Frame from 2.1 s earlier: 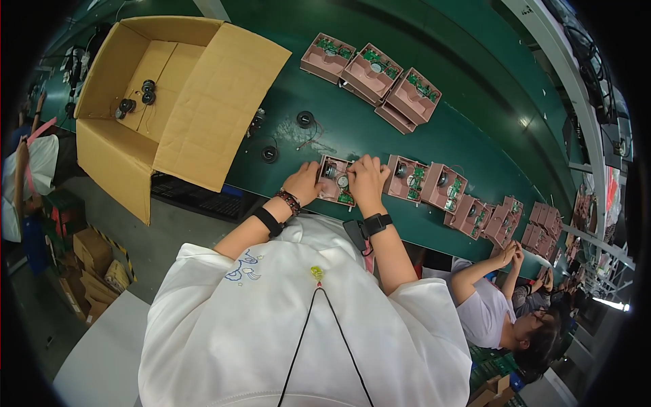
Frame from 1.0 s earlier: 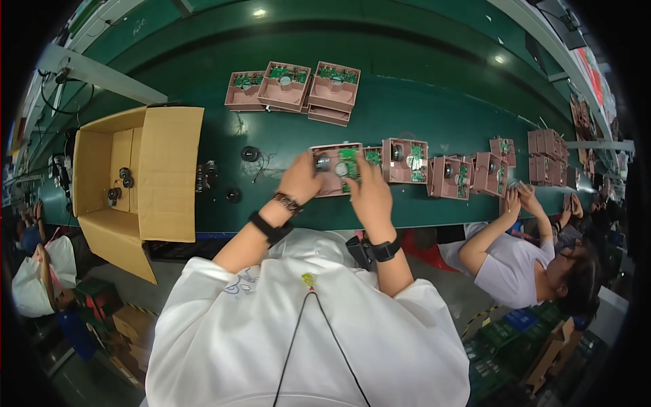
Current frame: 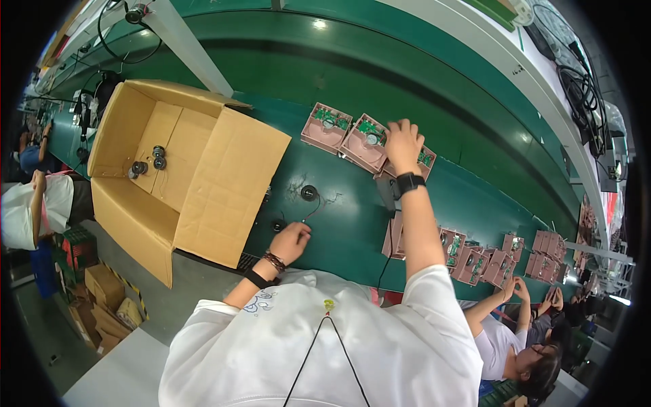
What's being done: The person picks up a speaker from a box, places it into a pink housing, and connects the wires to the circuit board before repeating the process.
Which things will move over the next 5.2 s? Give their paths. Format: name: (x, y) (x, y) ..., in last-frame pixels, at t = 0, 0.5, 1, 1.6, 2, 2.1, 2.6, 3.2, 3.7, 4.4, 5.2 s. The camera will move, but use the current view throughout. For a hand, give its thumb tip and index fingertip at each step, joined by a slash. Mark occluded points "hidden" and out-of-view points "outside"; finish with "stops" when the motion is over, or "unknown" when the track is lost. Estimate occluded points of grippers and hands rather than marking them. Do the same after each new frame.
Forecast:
pink housing with circuit board: (368, 141) (350, 134) (350, 235) (334, 255) (334, 255) (334, 255) (331, 239) (333, 238) (334, 238) stops
round black speaker with wires: (309, 192) (309, 192) (322, 210) (338, 234) (330, 253) (331, 255) (334, 226) stops
left hand: (305, 236)/(305, 231) (301, 207)/(302, 195) (311, 195)/(318, 184) (331, 227)/(331, 222) (319, 219)/(319, 221) (318, 217)/(319, 218) (324, 239)/(319, 219) (324, 246)/(319, 227) (323, 246)/(318, 223) (329, 226)/(327, 211) (333, 223)/(333, 207)
right hand: (388, 132)/(395, 126) (372, 124)/(376, 126) (363, 234)/(368, 235) (333, 243)/(334, 223) (329, 265)/(328, 245) (332, 265)/(333, 245) (334, 234)/(340, 219) (332, 235)/(338, 223) (334, 240)/(340, 226) (333, 239)/(339, 227) (346, 233)/(351, 223)

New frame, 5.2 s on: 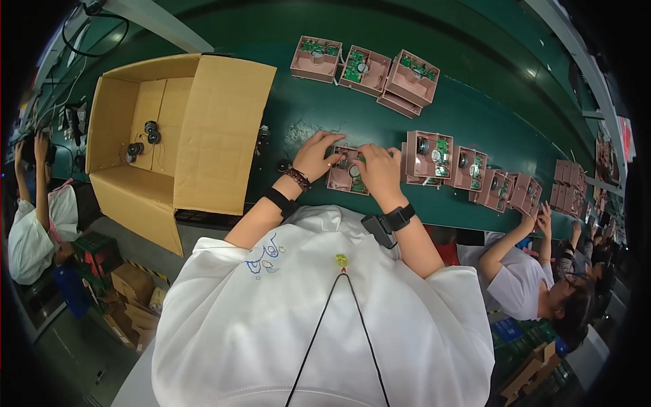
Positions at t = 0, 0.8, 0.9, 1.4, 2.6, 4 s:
round black speaker with wires: (340, 160) hidden hidden hidden (373, 153) (373, 153)
left hand: (340, 156)/(338, 140) (357, 156)/(356, 155) (358, 158)/(356, 156) (358, 157)/(354, 156) (336, 176)/(329, 157) (296, 173)/(292, 155)
right hand: (356, 165)/(360, 153) (361, 156)/(366, 154) (362, 157)/(367, 154) (366, 159)/(369, 156) (364, 162)/(366, 160) (339, 186)/(335, 166)

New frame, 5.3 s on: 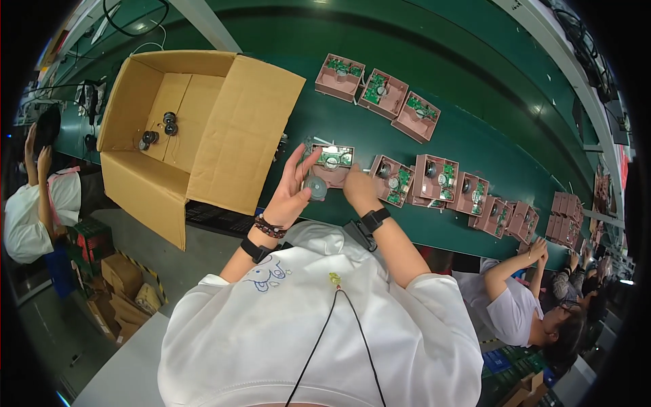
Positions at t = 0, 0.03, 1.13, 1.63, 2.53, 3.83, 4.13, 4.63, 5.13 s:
pink housing with circuit board: (332, 166) (332, 167) (337, 184) (334, 182) (335, 183) (331, 182) (337, 183) stops
round black speaker with wires: (315, 188) (315, 189) (346, 166) (330, 174) (326, 173) (323, 168) hidden hidden hidden
left hand: (309, 188)/(304, 148) (310, 190)/(303, 147) (325, 174)/(322, 155) (326, 190)/(318, 170) (325, 193)/(319, 171) (329, 172)/(326, 158) (343, 152)/(340, 148) (344, 151)/(345, 152) (343, 157)/(337, 157)
right hand: (350, 176)/(354, 173) (350, 175)/(356, 172) (347, 173)/(362, 156) (333, 185)/(339, 166) (330, 182)/(333, 168) (333, 177)/(336, 169) (356, 169)/(360, 159) (350, 158)/(354, 149) (350, 159)/(352, 156)

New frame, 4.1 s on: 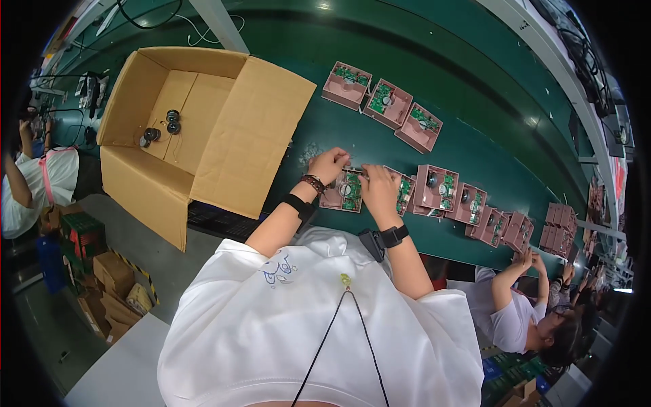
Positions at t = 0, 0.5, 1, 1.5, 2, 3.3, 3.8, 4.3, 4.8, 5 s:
pink housing with circuit board: (342, 190) (344, 192) (344, 192) (346, 190) (341, 190) (343, 189) (342, 189) (346, 191) (392, 191) (395, 192)
round black speaker with wires: hidden hidden hidden hidden (335, 181) (335, 181) (335, 181) (335, 181) (376, 178) (384, 181)
left hand: (348, 160)/(345, 156) (350, 159)/(350, 160) (348, 165)/(342, 164) (347, 190)/(343, 182) (345, 219)/(349, 202) (327, 201)/(324, 174) (328, 201)/(326, 176) (326, 193)/(325, 177) (364, 187)/(363, 175) (373, 187)/(371, 176)
right hand: (360, 177)/(365, 167) (355, 165)/(360, 157) (356, 166)/(358, 164) (360, 167)/(362, 164) (358, 181)/(358, 178) (355, 183)/(355, 178) (358, 186)/(359, 183) (358, 186)/(356, 180) (422, 202)/(430, 190) unknown

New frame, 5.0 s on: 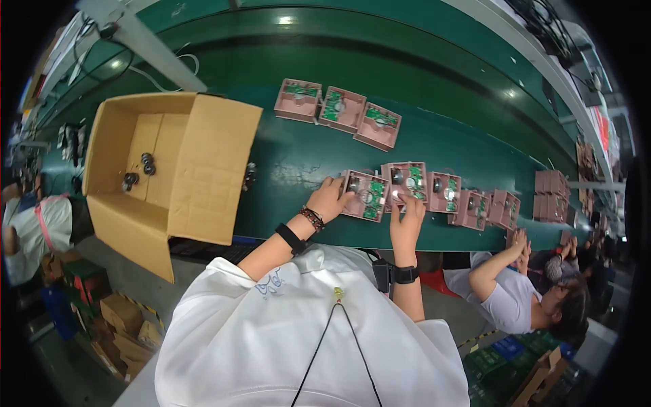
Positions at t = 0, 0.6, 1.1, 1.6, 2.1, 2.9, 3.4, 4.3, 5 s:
pink housing with circuit board: (409, 183) (410, 184) (410, 184) (410, 184) (410, 184) (410, 184) (410, 184) (410, 184) (397, 152)
pink housing with circuit board: (352, 193) (352, 193) (352, 193) hidden hidden hidden (379, 199) (389, 185) (383, 188)
pink housing with circuit board: (363, 195) (366, 195) (366, 195) (366, 195) (366, 195) (362, 195) (362, 192) (368, 178) (367, 182)
pink housing with circuit board: (377, 126) (385, 128) (404, 123) (292, 184) (297, 185) (303, 183) stops
pink housing with circuit board: (445, 192) (445, 192) (445, 192) (445, 192) (445, 192) (436, 196) (425, 197) (424, 183) (444, 176)
round black speaker with wires: (352, 185) (357, 184) (357, 184) (357, 184) (357, 184) (351, 183) (350, 180) (355, 170) (353, 173)
round black speaker with wires: hidden hidden hidden (257, 191) (268, 204) (273, 201) stops
left hand: (344, 193)/(341, 182) (265, 172)/(257, 154) (271, 167)/(256, 160) (266, 188)/(258, 184) (272, 212)/(265, 197) (337, 191)/(327, 186) (332, 191)/(326, 187) (349, 179)/(336, 172) (354, 184)/(337, 175)

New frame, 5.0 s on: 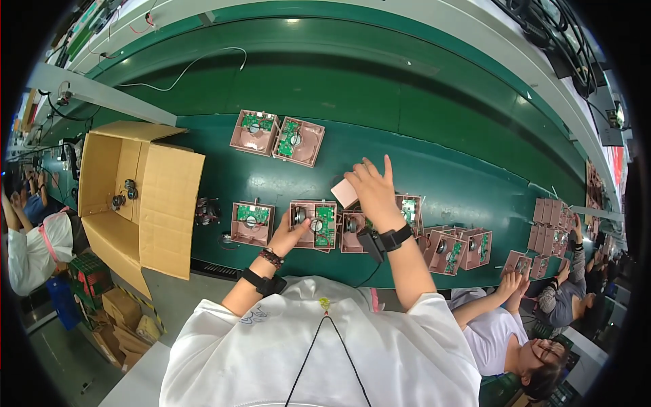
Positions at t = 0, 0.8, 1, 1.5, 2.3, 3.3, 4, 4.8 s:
pink housing with circuit board: (350, 189) (355, 152) (352, 155) (352, 155) (352, 155) (352, 155) (352, 155) (391, 155)
pink housing with circuit board: (310, 237) (312, 235) (310, 234) hidden hidden (417, 182) (436, 169) (436, 169)
pink housing with circuit board: (313, 224) (312, 219) (312, 218) (308, 224) (312, 228) (419, 165) (451, 160) (451, 160)
pink housing with circuit board: (406, 215) (406, 215) (406, 215) (399, 217) (398, 214) (473, 179) (496, 191) (496, 191)
pink housing with circuit board: (353, 232) (353, 232) (353, 232) (353, 232) (353, 232) (443, 188) (465, 192) (465, 192)
round black speaker with wires: (298, 215) (298, 210) (298, 211) (294, 216) (296, 225) (410, 159) (447, 150) (447, 150)
left hand: (308, 219)/(296, 206) (305, 226)/(295, 206) (303, 222)/(294, 204) (294, 236)/(293, 216) (310, 241)/(302, 225) (415, 182)/(398, 166) (273, 125)/(253, 109) (282, 150)/(261, 125)
right hand: (360, 188)/(352, 170) (353, 167)/(356, 151) (367, 175)/(377, 158) (411, 216)/(418, 210) (407, 196)/(414, 195) (483, 167)/(484, 168) (373, 161)/(390, 144) (365, 161)/(373, 140)

